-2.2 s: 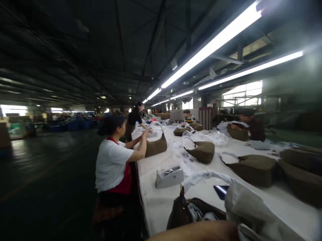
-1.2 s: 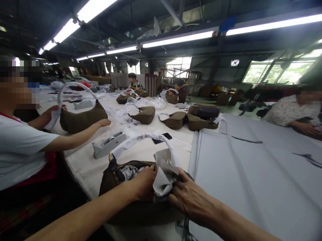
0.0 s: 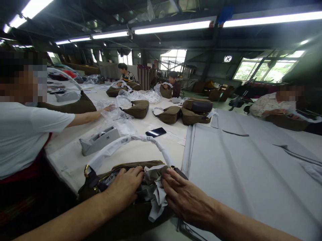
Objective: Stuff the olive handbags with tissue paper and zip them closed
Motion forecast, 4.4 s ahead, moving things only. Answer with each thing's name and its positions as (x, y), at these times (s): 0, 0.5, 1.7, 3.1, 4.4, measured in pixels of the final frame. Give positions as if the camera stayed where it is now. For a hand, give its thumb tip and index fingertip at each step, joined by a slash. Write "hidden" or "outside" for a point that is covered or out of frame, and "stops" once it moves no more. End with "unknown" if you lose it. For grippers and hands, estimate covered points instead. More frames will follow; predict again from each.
olive handbag with white-wrapped handle: (132, 198) (135, 199) (136, 194) (143, 209) (140, 203)
crumpled wad of tissue paper: (156, 189) (152, 191) (148, 185) hidden (156, 191)
left hand: (131, 193)/(143, 178) (128, 192)/(135, 179) (119, 204)/(130, 195) (89, 208)/(101, 173) (140, 202)/(141, 208)
right hand: (168, 202)/(166, 194) (168, 221)/(167, 205) (160, 200)/(159, 200) (111, 195)/(108, 189) (156, 225)/(159, 209)

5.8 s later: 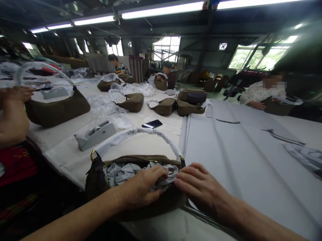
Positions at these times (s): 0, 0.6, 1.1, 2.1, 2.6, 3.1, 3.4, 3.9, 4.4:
olive handbag with white-wrapped handle: (137, 189) (137, 189) (132, 192) (141, 189) (140, 187) (138, 184) (136, 184) (135, 187) (131, 181)
left hand: (159, 190)/(169, 181) (168, 186)/(174, 176) (169, 183)/(171, 179) (121, 217)/(114, 200) (93, 182)/(81, 158) (88, 173)/(96, 161) (93, 170)/(95, 165) (89, 171)/(94, 164) (89, 164)/(92, 161)
right hand: (183, 189)/(173, 186) (179, 186)/(177, 185) (166, 195)/(168, 199) (156, 211)/(153, 189) (116, 192)/(116, 180) (104, 182)/(100, 177) (101, 180)/(95, 180) (87, 174)/(95, 170) (96, 167)/(102, 169)

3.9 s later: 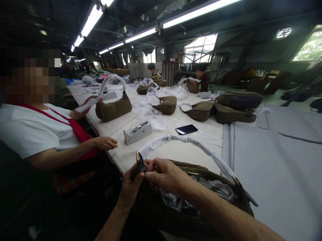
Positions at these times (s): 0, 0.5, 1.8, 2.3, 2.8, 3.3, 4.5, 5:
olive handbag with white-wrapped handle: (191, 204) (188, 196) (189, 181) (187, 187) (189, 190) (192, 189) stops
left hand: (143, 171)/(145, 163) (146, 164)/(147, 161) (165, 186)/(164, 173) (162, 194)/(164, 181) (165, 213)/(162, 182) (164, 205)/(163, 178) (163, 195)/(162, 184) (159, 201)/(155, 187)
right hand: (146, 175)/(151, 173) (155, 171)/(159, 174) (175, 202)/(176, 182) (202, 202)/(195, 184) (192, 192)/(197, 190) (182, 203)/(184, 195) (170, 193)/(174, 188) (164, 200)/(161, 203)

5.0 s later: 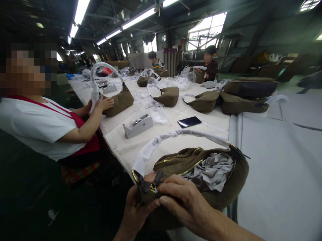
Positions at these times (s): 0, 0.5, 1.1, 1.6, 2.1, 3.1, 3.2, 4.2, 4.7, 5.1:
olive handbag with white-wrapped handle: (194, 187) (196, 191) (193, 190) (197, 193) (189, 168) (199, 177) (199, 177) (201, 174) (200, 212) (213, 195)
left hand: (156, 199)/(152, 184) (154, 201)/(150, 189) (154, 198)/(156, 190) (161, 192)/(162, 186) (157, 176)/(156, 173) (178, 207)/(177, 197) (175, 205)/(176, 197) unknown
right hand: (160, 201)/(157, 204) (163, 192)/(148, 188) (162, 195)/(167, 196) (168, 194)/(171, 198) (165, 175)/(168, 180) (186, 203)/(183, 207) (185, 204)/(182, 206) (200, 182)/(201, 186) (221, 198)/(213, 192) (223, 177)/(215, 175)

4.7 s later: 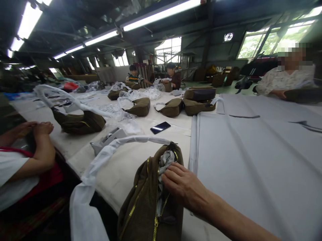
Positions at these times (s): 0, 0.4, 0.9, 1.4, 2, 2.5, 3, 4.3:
olive handbag with white-wrapped handle: (153, 197) (166, 182) (167, 180) (170, 181) (174, 193) (176, 195) (174, 190) (172, 186)
right hand: (168, 181)/(164, 179) (173, 165)/(168, 166) (174, 147)/(176, 139) (175, 149)/(178, 147) (175, 146)/(178, 147) (195, 205)/(183, 194) (184, 200)/(181, 201) (178, 154)/(174, 153)

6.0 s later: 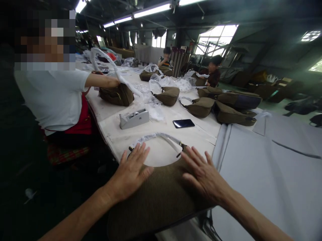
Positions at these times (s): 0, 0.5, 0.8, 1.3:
olive handbag with white-wrapped handle: (161, 193) (168, 184) (163, 193) (172, 158)
left hand: (150, 171)/(148, 155) (161, 199)/(163, 172) (144, 180)/(138, 162) (122, 140)/(137, 151)
right hand: (187, 174)/(184, 156) (167, 211)/(162, 180) (185, 170)/(183, 158) unknown

